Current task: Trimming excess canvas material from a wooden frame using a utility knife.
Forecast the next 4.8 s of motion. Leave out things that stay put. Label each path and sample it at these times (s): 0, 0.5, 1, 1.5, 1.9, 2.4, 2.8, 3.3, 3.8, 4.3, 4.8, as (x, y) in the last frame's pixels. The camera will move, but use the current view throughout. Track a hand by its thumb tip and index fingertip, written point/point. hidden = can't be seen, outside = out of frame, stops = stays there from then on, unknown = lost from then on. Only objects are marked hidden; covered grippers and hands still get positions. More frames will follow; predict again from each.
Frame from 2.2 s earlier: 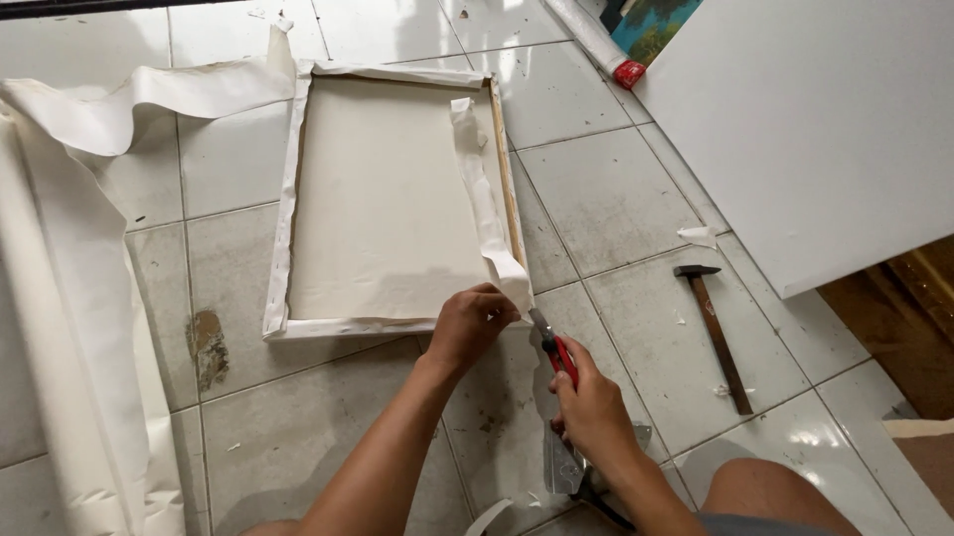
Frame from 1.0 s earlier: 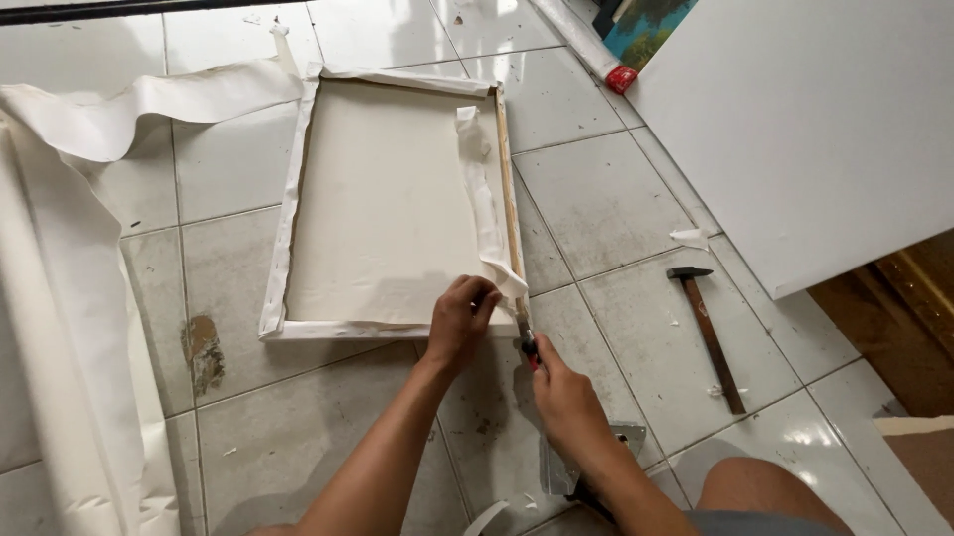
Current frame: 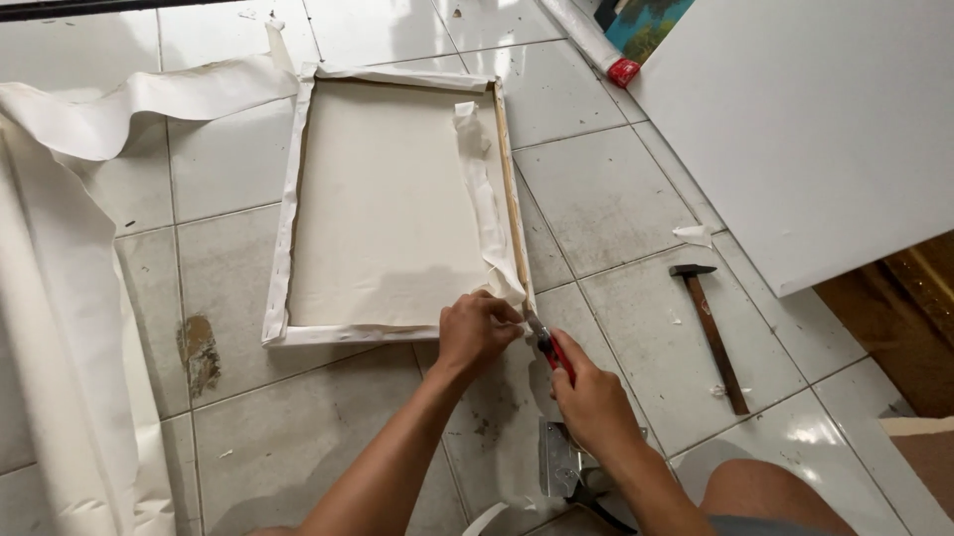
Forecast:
red utility knife: (550, 348) (557, 346) (553, 337) (551, 335) (550, 338) (555, 342) (547, 336) (581, 326) (590, 321) (589, 341) (588, 364)
left hand: (519, 329)/(521, 323) (523, 325)/(519, 323) (517, 325)/(524, 328) (516, 328)/(517, 335) (517, 330)/(502, 321) (518, 333)/(502, 324) (519, 334)/(501, 325) (522, 331)/(524, 323) (521, 330)/(525, 329) (512, 334)/(517, 327) (512, 336)/(514, 326)
right hand: (561, 370)/(553, 329) (568, 364)/(559, 325) (577, 353)/(552, 325) (570, 341)/(545, 324) (575, 356)/(564, 336) (575, 356)/(587, 352) (579, 342)/(586, 351) (594, 333)/(592, 358) (587, 338)/(597, 324) (539, 327)/(535, 321) (537, 326)/(535, 319)

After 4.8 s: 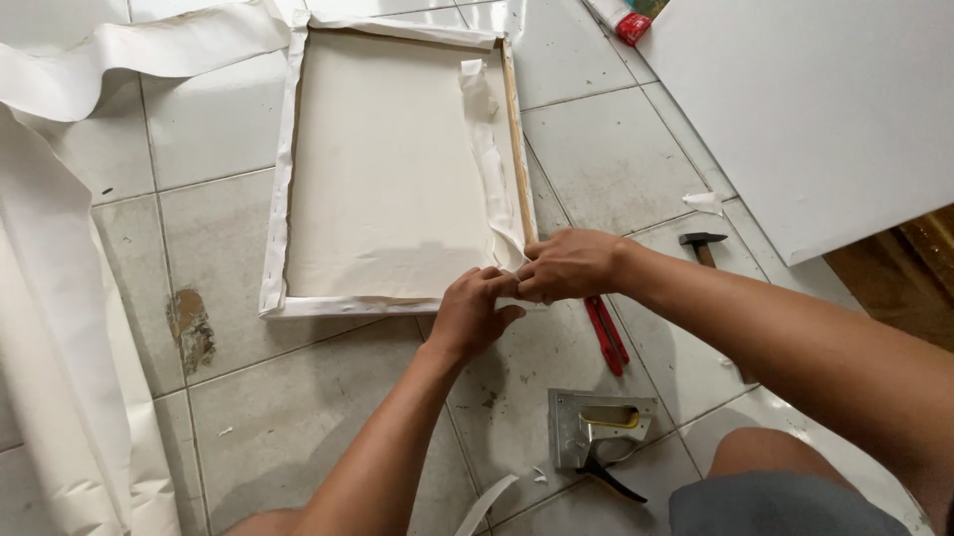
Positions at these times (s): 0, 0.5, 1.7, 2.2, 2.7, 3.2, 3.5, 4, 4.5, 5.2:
right hand: (544, 301)/(541, 294) (539, 300)/(541, 290) (550, 300)/(551, 295) (539, 300)/(544, 307) stops

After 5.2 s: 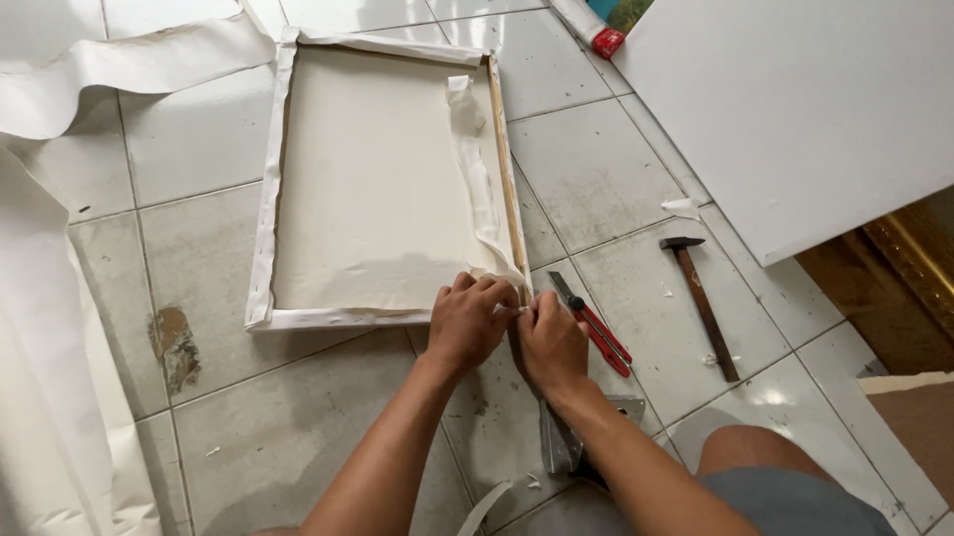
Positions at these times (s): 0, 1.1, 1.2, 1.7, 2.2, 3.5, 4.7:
left hand: (511, 311)/(513, 308) (518, 312)/(504, 300) (517, 311)/(495, 287) (513, 313)/(495, 293) (511, 314)/(494, 295) (510, 311)/(496, 297) (527, 310)/(517, 313)
right hand: (529, 312)/(531, 315) (531, 314)/(532, 306) (527, 317)/(530, 311) (522, 325)/(530, 329) (522, 324)/(529, 329) (547, 316)/(550, 327) (546, 429)/(579, 401)

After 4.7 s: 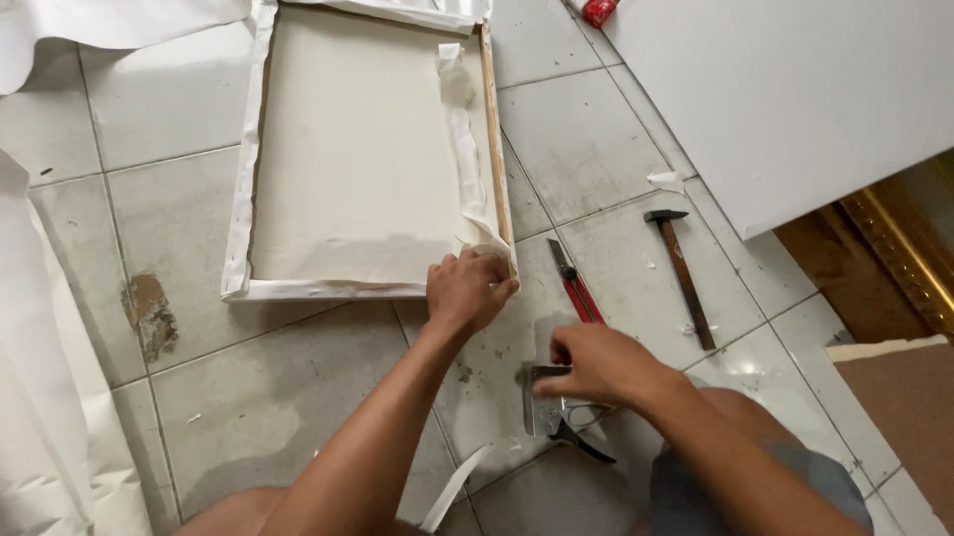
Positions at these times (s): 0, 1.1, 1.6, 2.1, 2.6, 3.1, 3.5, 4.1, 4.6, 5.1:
red utility knife: (577, 290) (577, 290) (577, 290) (575, 286) (542, 298) (532, 296) (537, 300) (547, 307) stops
metal staple gun: (549, 399) (542, 312) (516, 332) (541, 375) stops
left hand: (513, 281)/(503, 283) (500, 287)/(505, 283) (498, 279)/(502, 278) (509, 282)/(507, 281) (506, 285)/(505, 285) (502, 283)/(505, 286) (501, 281)/(507, 288) (492, 257)/(496, 256) (509, 280)/(507, 281) (511, 280)/(508, 284)
right hand: (531, 396)/(563, 370) (526, 313)/(540, 330) (497, 366)/(536, 354) (576, 312)/(597, 284) (554, 327)/(540, 295) (545, 311)/(533, 291) (545, 323)/(533, 298) (554, 324)/(542, 298) stops

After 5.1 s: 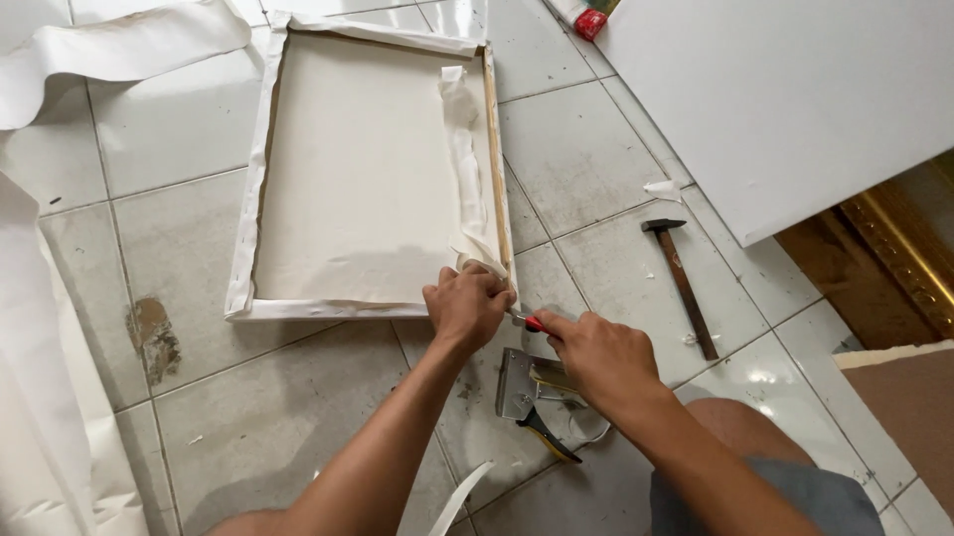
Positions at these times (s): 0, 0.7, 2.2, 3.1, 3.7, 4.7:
canvas-covered wooden frame: (374, 170) (379, 169) (387, 171) (413, 166) (390, 163) (382, 164)
red utility knife: (534, 323) (527, 315) (542, 314) (565, 289) (544, 302) (535, 314)
left hand: (509, 294)/(506, 298) (504, 273)/(501, 282) (483, 328)/(493, 307) (458, 304)/(468, 285) (496, 293)/(499, 283) (506, 290)/(507, 287)
right hand: (555, 340)/(541, 318) (546, 334)/(533, 309) (556, 338)/(546, 311) (569, 311)/(573, 281) (544, 327)/(542, 293) (540, 335)/(534, 303)

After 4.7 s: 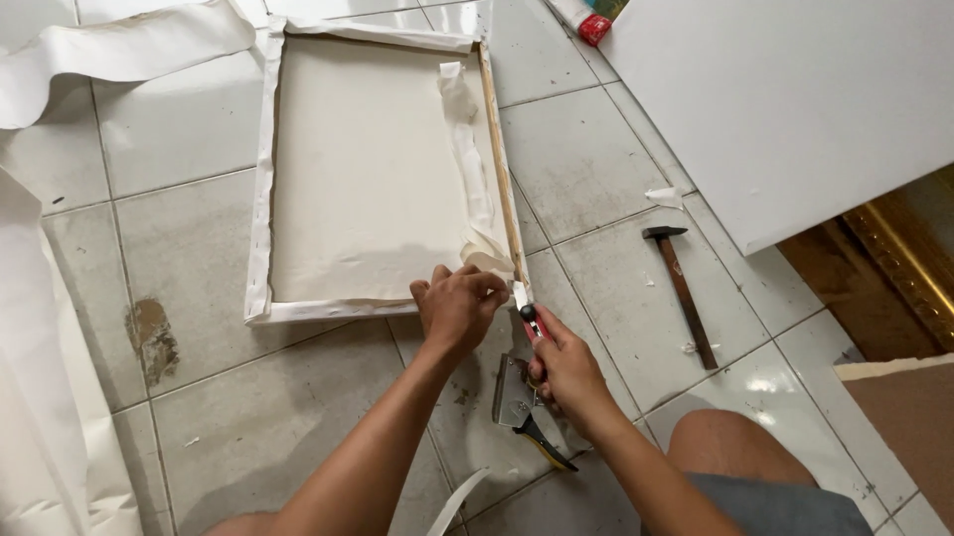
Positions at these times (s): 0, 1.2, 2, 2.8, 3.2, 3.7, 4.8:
red utility knife: (532, 325) (525, 329) (523, 332) (497, 334) (504, 334) (517, 332) (505, 329)
left hand: (505, 296)/(506, 293) (480, 306)/(481, 295) (490, 293)/(505, 288) (507, 275)/(506, 281) (475, 304)/(482, 295) (500, 292)/(502, 297) (473, 298)/(476, 296)
right hand: (539, 343)/(534, 309) (528, 340)/(532, 307) (523, 346)/(530, 315) (497, 348)/(498, 309) (507, 349)/(513, 308) (518, 346)/(527, 304) (506, 344)/(512, 311)

